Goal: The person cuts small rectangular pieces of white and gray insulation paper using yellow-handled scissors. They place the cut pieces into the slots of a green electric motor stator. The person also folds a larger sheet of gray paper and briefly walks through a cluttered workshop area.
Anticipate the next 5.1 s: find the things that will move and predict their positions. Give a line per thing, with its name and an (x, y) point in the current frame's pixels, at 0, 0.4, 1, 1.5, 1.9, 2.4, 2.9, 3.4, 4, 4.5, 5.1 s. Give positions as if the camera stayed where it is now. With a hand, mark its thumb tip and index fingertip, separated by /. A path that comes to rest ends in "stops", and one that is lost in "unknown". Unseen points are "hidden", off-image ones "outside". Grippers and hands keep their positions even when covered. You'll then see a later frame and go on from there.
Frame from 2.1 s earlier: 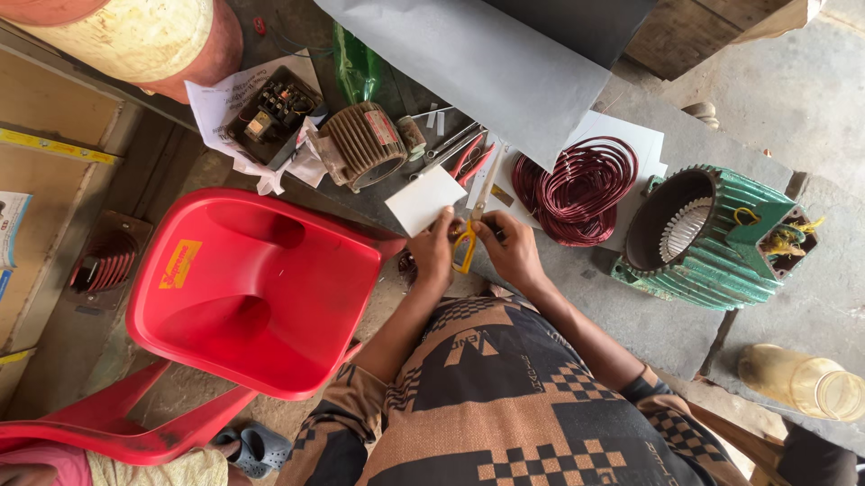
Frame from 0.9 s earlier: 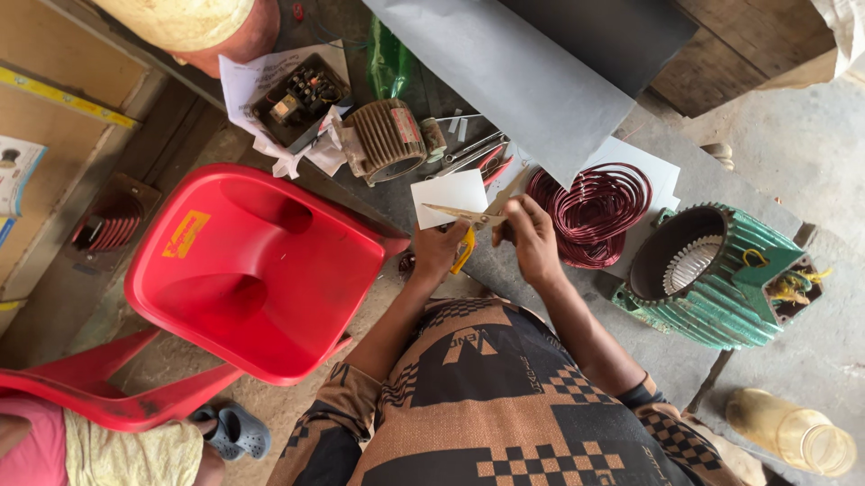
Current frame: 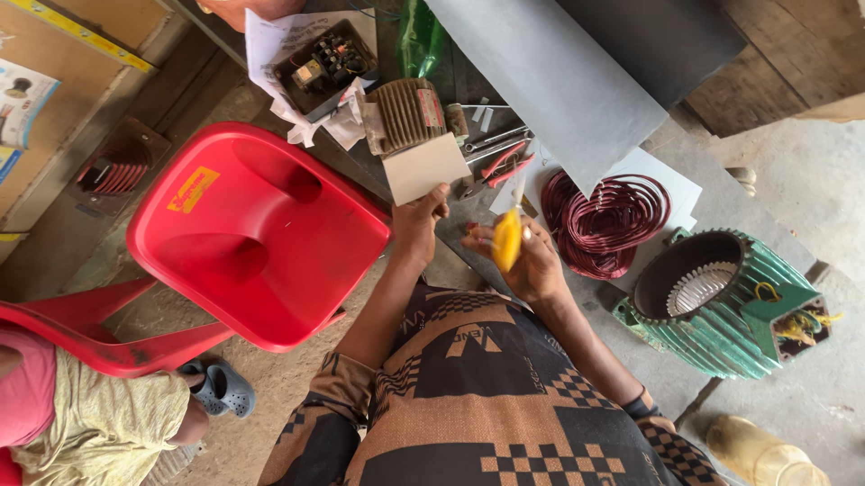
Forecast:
yellow-handled scissors: (511, 227) (502, 209) (512, 202) (482, 230) (468, 232) (460, 234) (461, 231) (461, 229) (468, 225) (472, 216) (472, 215)
small white insulation paper piece: (426, 169) (432, 160) (456, 184) (415, 157) (415, 161) (415, 163) (432, 183) (436, 181) (446, 175) stops
left hand: (443, 187)/(438, 185) (453, 186)/(447, 176) (474, 202)/(474, 205) (440, 178)/(433, 176) (437, 184)/(432, 183) (437, 186)/(432, 186) (450, 203)/(446, 209) (447, 207)/(446, 206) (458, 202)/(459, 202) stops
right hand: (528, 234)/(505, 231) (500, 235)/(505, 230) (510, 222)/(497, 220) (491, 259)/(485, 267) (469, 258)/(462, 262) (465, 256)/(459, 261) (468, 242)/(462, 249) (466, 240)/(463, 247) (472, 234)/(468, 241) (479, 231)/(473, 240) (481, 227)/(474, 236)

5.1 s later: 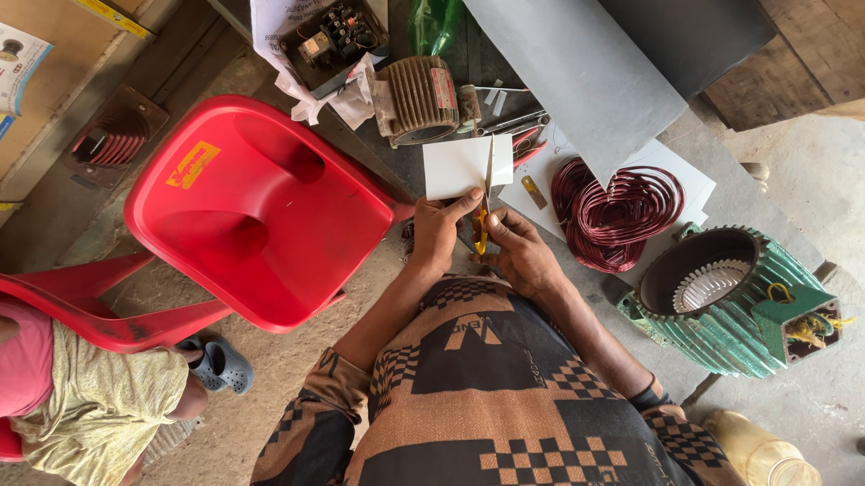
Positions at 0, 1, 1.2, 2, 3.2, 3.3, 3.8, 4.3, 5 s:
small white insulation paper piece: (465, 166) (458, 175) (452, 163) (455, 175) (464, 177) (466, 178) (469, 180) (469, 186) (472, 193)
left hand: (477, 193)/(476, 195) (477, 194)/(479, 197) (471, 190)/(472, 195) (457, 176)/(446, 162) (476, 195)/(472, 170) (476, 194)/(474, 169) (478, 199)/(480, 173) (479, 205)/(481, 179) (487, 211)/(485, 185)

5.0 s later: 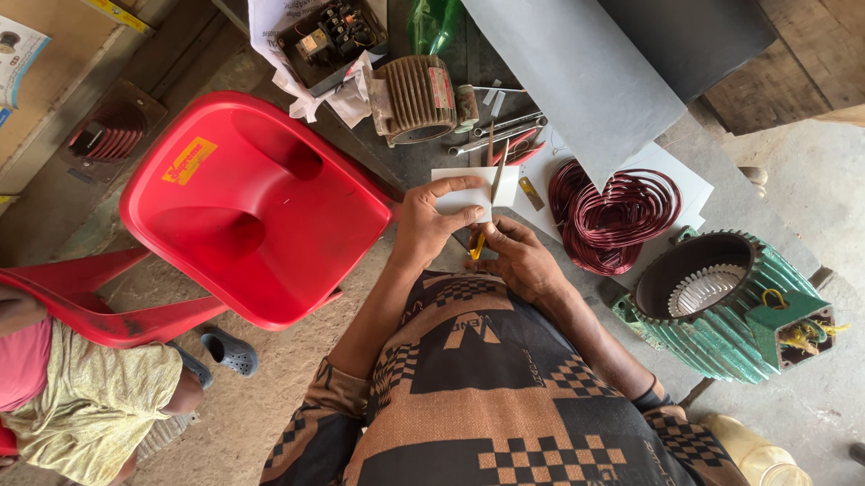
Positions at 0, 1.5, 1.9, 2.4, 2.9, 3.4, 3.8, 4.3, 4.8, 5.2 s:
right hand: (490, 224)/(474, 227) (487, 219)/(475, 230) (487, 219)/(471, 231) (492, 222)/(476, 226) (489, 225)/(474, 231) (490, 227)/(475, 232) (492, 225)/(477, 231) (501, 222)/(484, 222) (504, 219)/(483, 217) (514, 209)/(478, 219)

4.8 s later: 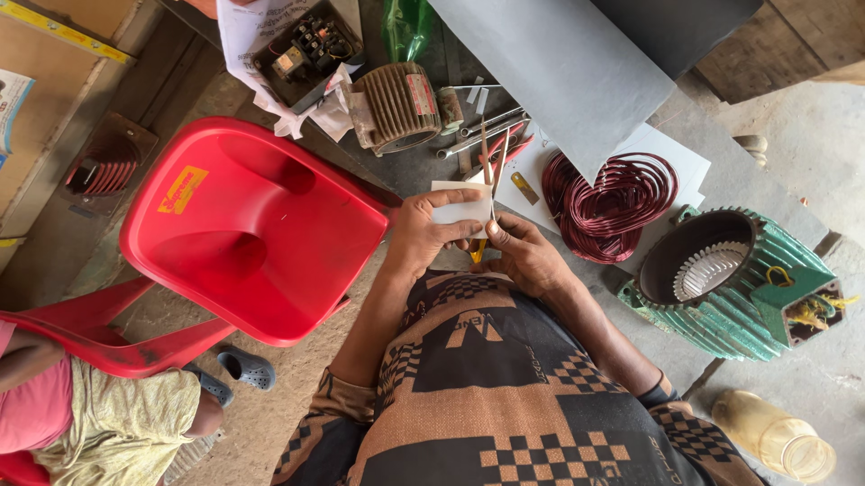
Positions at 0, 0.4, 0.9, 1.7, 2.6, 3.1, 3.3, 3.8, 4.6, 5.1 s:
yellow-handled scissors: (491, 203) (486, 207) (498, 204) (493, 203) (496, 203) (504, 229) (511, 236) (504, 221) stops
small white insulation paper piece: (464, 208) (460, 197) (466, 212) (467, 210) (471, 205) (445, 190) (442, 191) (449, 189) (697, 401) (701, 335)
left hand: (479, 225)/(478, 197) (474, 214)/(472, 181) (482, 230)/(486, 192) (485, 227)/(483, 189) (487, 222)/(485, 181) (463, 202)/(454, 165) (451, 199)/(445, 165) (454, 197)/(432, 177) (598, 278)/(600, 274) (681, 273)/(681, 271)
right hand: (496, 225)/(475, 224) (504, 215)/(471, 226) (527, 191)/(475, 224) (503, 217)/(481, 217) (499, 211)/(476, 225) (499, 227)/(495, 239) (503, 234)/(503, 244) (494, 238)/(500, 235) (682, 401)/(686, 404) (744, 306)/(742, 303)

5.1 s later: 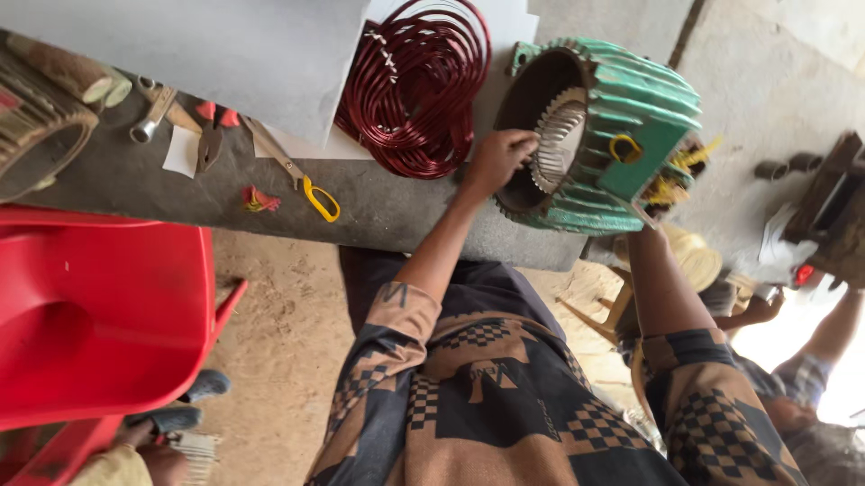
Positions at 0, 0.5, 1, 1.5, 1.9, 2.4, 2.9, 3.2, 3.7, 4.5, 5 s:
small white insulation paper piece: (576, 202) (568, 128) (561, 131) (543, 123) (528, 117) (509, 109) (521, 118) (528, 123) (539, 131) (589, 238) (397, 189)
large gray paper sheet: (216, 43) (216, 43) (216, 43) (216, 43) (216, 43) (216, 43) (216, 43) (216, 43) (216, 43) (216, 43) outside
left hand: (536, 143)/(537, 135) (535, 148)/(535, 141) (539, 151)/(534, 143) (490, 147)/(493, 136) (468, 163)/(469, 161) (446, 154)/(447, 152) (469, 149)/(469, 148) (494, 153)/(496, 153) (530, 150)/(525, 144) (268, 160)/(291, 151) (281, 99)/(291, 113)
right hand: (615, 145)/(614, 139) (592, 140)/(586, 136) (591, 144)/(582, 140) (568, 162)/(557, 155) (571, 153)/(571, 144) (585, 147)/(580, 142) (577, 144)/(575, 140) (567, 146)/(557, 136) (598, 160)/(583, 148) (599, 253)/(594, 252) (408, 206)/(412, 207)

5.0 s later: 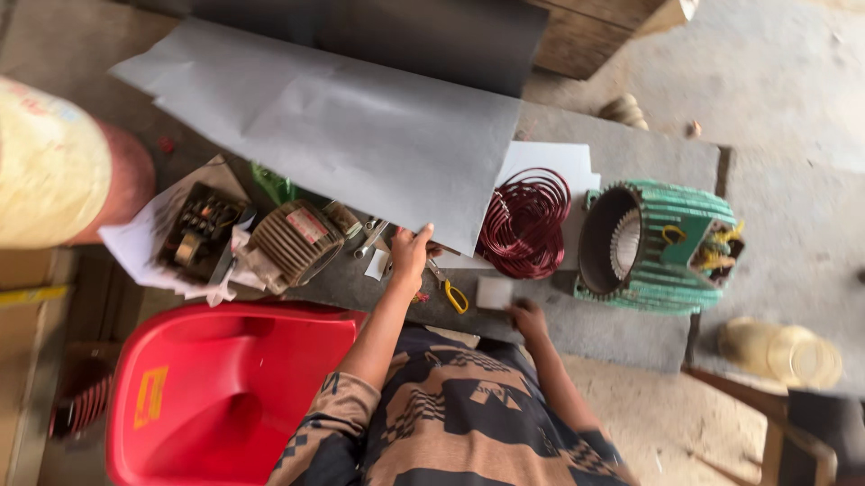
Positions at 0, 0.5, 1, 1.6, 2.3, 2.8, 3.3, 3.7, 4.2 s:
small white insulation paper piece: (493, 293) (476, 278) stops
large gray paper sheet: (345, 135) (306, 132) (340, 145) (334, 140) (332, 120) (319, 113) (319, 96) (327, 62) (345, 35)
left hand: (429, 224)/(433, 233) (394, 240)/(391, 263) (402, 251)/(373, 241) (432, 265)/(435, 252) (438, 250)/(442, 243) (447, 223)/(447, 226) (455, 191)/(449, 177) (484, 139)/(485, 118) (501, 118)/(501, 97)
right hand: (502, 300)/(505, 303) (475, 265)/(473, 260) (450, 265)/(447, 252) (443, 271)/(445, 260) (455, 252)/(453, 251) (465, 231)/(461, 234) (482, 202)/(486, 193) (502, 150)/(516, 127) (516, 121)/(530, 105)

